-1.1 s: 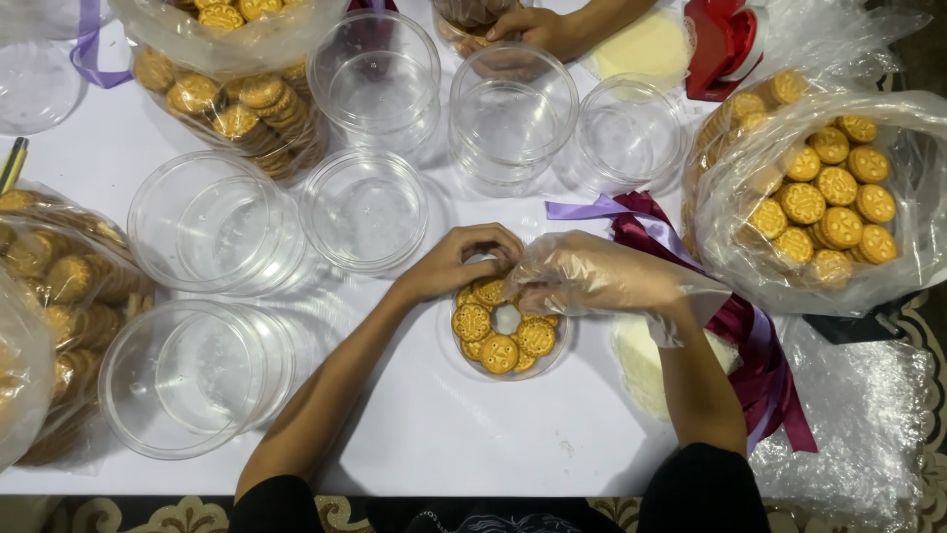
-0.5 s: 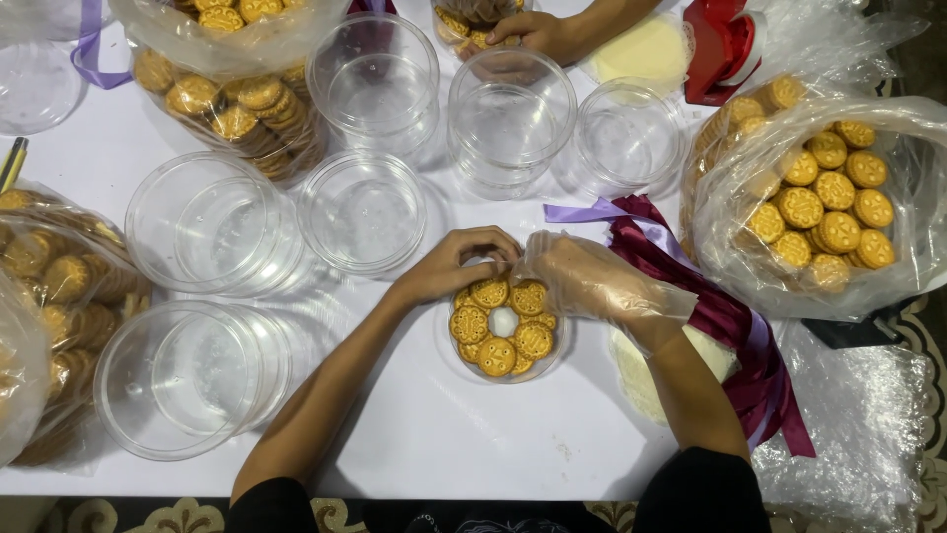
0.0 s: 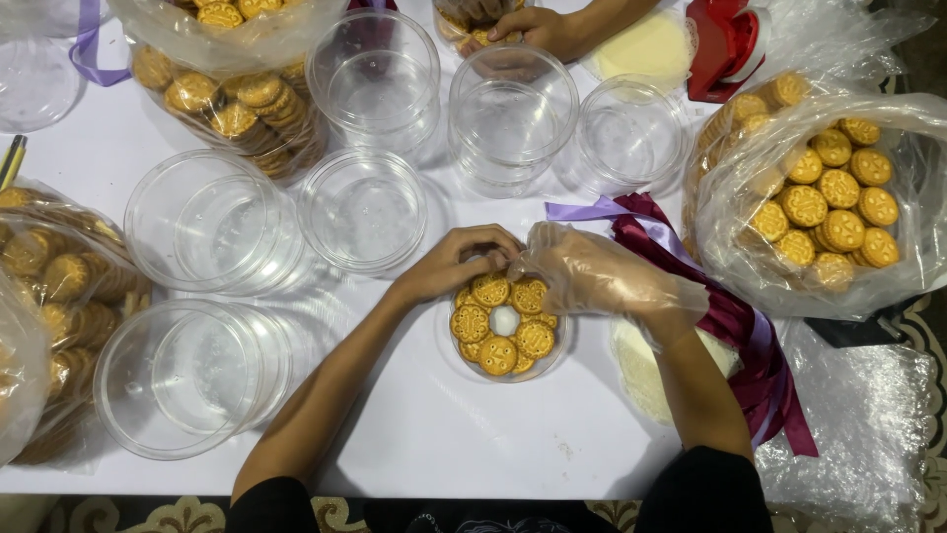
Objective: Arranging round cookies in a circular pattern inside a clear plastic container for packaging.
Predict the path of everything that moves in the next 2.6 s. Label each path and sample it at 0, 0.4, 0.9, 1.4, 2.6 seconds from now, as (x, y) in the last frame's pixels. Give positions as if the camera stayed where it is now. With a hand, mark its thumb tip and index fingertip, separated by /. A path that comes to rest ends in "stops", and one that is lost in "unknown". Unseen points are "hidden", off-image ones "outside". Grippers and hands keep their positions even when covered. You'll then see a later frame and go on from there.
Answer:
round golden embossed cookie: (528, 295) (528, 295) (529, 296) (530, 296) (555, 296)
left hand: (506, 262)/(519, 260) (496, 242)/(521, 257) (495, 245)/(512, 253) (504, 257)/(520, 256) (527, 267)/(543, 265)
right hand: (539, 284)/(515, 260) (507, 302)/(513, 275) (497, 298)/(509, 273) (529, 293)/(543, 278) (833, 155)/(850, 173)

